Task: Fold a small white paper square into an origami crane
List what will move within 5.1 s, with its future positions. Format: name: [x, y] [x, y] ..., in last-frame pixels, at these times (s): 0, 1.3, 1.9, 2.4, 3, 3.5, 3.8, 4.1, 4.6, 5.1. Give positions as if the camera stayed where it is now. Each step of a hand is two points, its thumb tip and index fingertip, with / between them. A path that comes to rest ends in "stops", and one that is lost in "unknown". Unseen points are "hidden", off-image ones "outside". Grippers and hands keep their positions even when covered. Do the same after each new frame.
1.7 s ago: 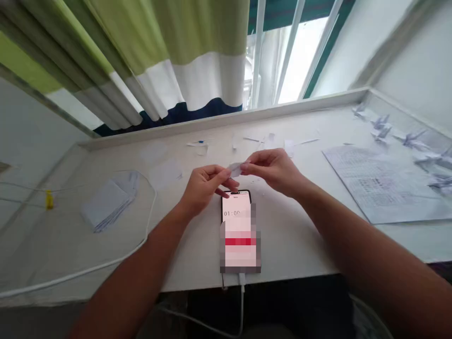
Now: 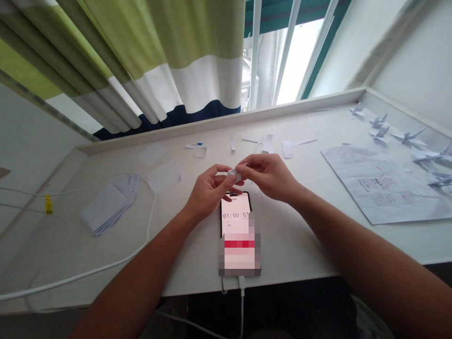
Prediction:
left hand: [238, 175]/[234, 173] [235, 172]/[234, 177] [237, 173]/[236, 179] [244, 180]/[241, 181] [242, 178]/[239, 180] [237, 172]/[242, 185] [239, 176]/[242, 186] [241, 178]/[241, 187] [245, 183]/[236, 194] [245, 182]/[243, 191]
right hand: [233, 167]/[234, 174] [235, 164]/[232, 171] [235, 169]/[235, 173] [236, 164]/[239, 173] [230, 165]/[237, 178] [235, 160]/[240, 172] [236, 159]/[240, 170] [234, 160]/[239, 174] [228, 171]/[235, 182] [241, 157]/[232, 179]

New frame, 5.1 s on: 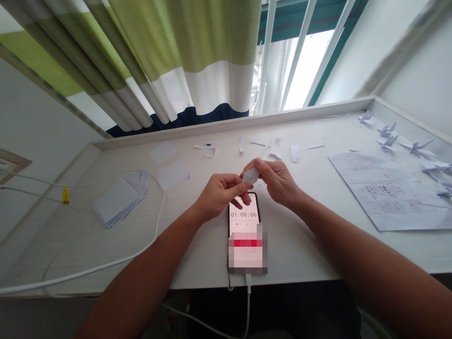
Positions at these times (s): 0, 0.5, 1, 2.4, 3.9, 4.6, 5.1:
small folded white origami paper: [251, 176] [243, 168] [242, 167] [240, 165] [236, 167] [234, 159] [240, 164]
left hand: [255, 183]/[253, 191] [242, 176]/[243, 161] [243, 169]/[239, 169] [244, 169]/[241, 161] [242, 166]/[244, 168] [233, 161]/[238, 163] [235, 163]/[241, 167]
right hand: [254, 158]/[243, 179] [244, 164]/[245, 155] [245, 165]/[246, 162] [244, 168]/[238, 168] [242, 167]/[238, 168] [240, 178]/[225, 169] [237, 171]/[237, 168]

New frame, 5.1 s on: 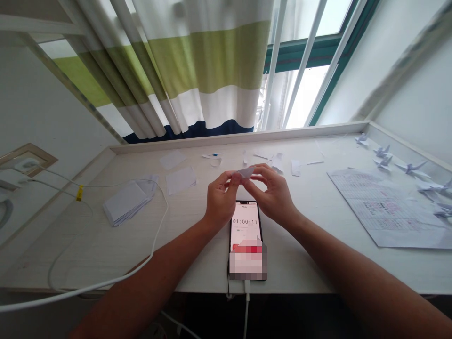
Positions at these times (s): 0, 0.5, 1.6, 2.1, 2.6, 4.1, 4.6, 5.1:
left hand: [240, 171]/[246, 176] [241, 173]/[244, 178] [243, 174]/[245, 180] [242, 173]/[244, 176] [247, 181]/[249, 179] [246, 176]/[243, 166] [246, 176]/[245, 169] [248, 177]/[243, 172]
right hand: [242, 178]/[242, 176] [241, 178]/[246, 180] [243, 178]/[247, 186] [246, 180]/[252, 177] [254, 174]/[256, 173] [251, 179]/[245, 176] [246, 186]/[240, 182] [246, 181]/[243, 178]

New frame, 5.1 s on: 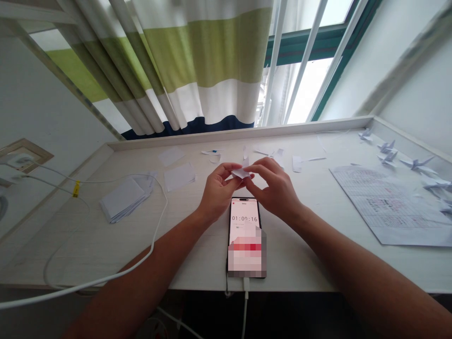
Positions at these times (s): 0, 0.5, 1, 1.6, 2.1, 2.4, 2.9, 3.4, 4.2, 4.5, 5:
small folded white origami paper: [241, 174] [242, 171] [242, 170] [239, 171] [241, 175] [243, 176] [247, 176] [251, 175] [253, 176] [250, 180] [251, 178]
left hand: [248, 173]/[242, 168] [248, 176]/[241, 173] [244, 175]/[241, 166] [240, 172]/[237, 166] [243, 174]/[241, 170] [244, 172]/[237, 174] [241, 176]/[244, 174] [246, 184]/[252, 178] [244, 173]/[242, 164] [251, 173]/[249, 181] [251, 176]/[251, 175]
right hand: [246, 177]/[242, 173] [248, 173]/[245, 168] [245, 175]/[247, 171] [236, 175]/[241, 172] [242, 172]/[242, 170] [242, 172]/[244, 173] [245, 171]/[248, 171] [250, 171]/[252, 168] [254, 169]/[252, 168] [245, 178]/[243, 172] [249, 175]/[250, 169]

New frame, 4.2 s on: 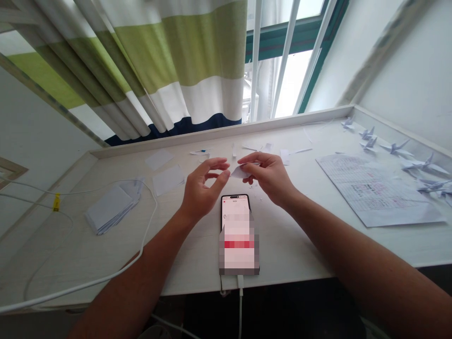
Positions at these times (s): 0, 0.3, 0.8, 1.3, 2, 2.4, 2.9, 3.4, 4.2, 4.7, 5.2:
left hand: [230, 170]/[228, 161] [236, 169]/[237, 178] [237, 172]/[238, 172] [233, 168]/[231, 170] [237, 172]/[231, 172] [238, 170]/[232, 175] [241, 176]/[237, 177] [244, 178]/[236, 177] [236, 174]/[236, 178] stops
right hand: [240, 165]/[238, 165] [232, 175]/[229, 169] [235, 171]/[236, 166] [235, 170]/[231, 156] [232, 169]/[236, 153] [231, 169]/[229, 173] [232, 165]/[231, 171] [242, 154]/[239, 158] [235, 161]/[237, 161] [235, 162]/[236, 162] [234, 161]/[235, 168]

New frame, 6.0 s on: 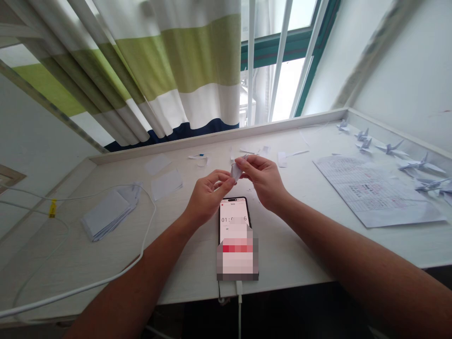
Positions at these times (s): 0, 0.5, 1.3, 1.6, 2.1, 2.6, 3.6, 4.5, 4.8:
small folded white origami paper: [236, 170] [233, 170] [236, 172] [237, 170] [234, 172] [234, 174] [232, 182] [224, 182] [223, 183]
left hand: [237, 179]/[236, 184] [236, 180]/[235, 181] [237, 185]/[233, 182] [234, 180]/[235, 182] [236, 179]/[237, 180] [237, 180]/[228, 186] [240, 185]/[237, 190] [219, 182]/[218, 185] [219, 182]/[220, 182]
right hand: [234, 159]/[237, 165] [232, 162]/[234, 170] [235, 160]/[238, 168] [235, 160]/[238, 168] [232, 165]/[233, 169] [232, 164]/[234, 171] [228, 171]/[229, 181] [231, 182]/[220, 179] [229, 184]/[224, 185]

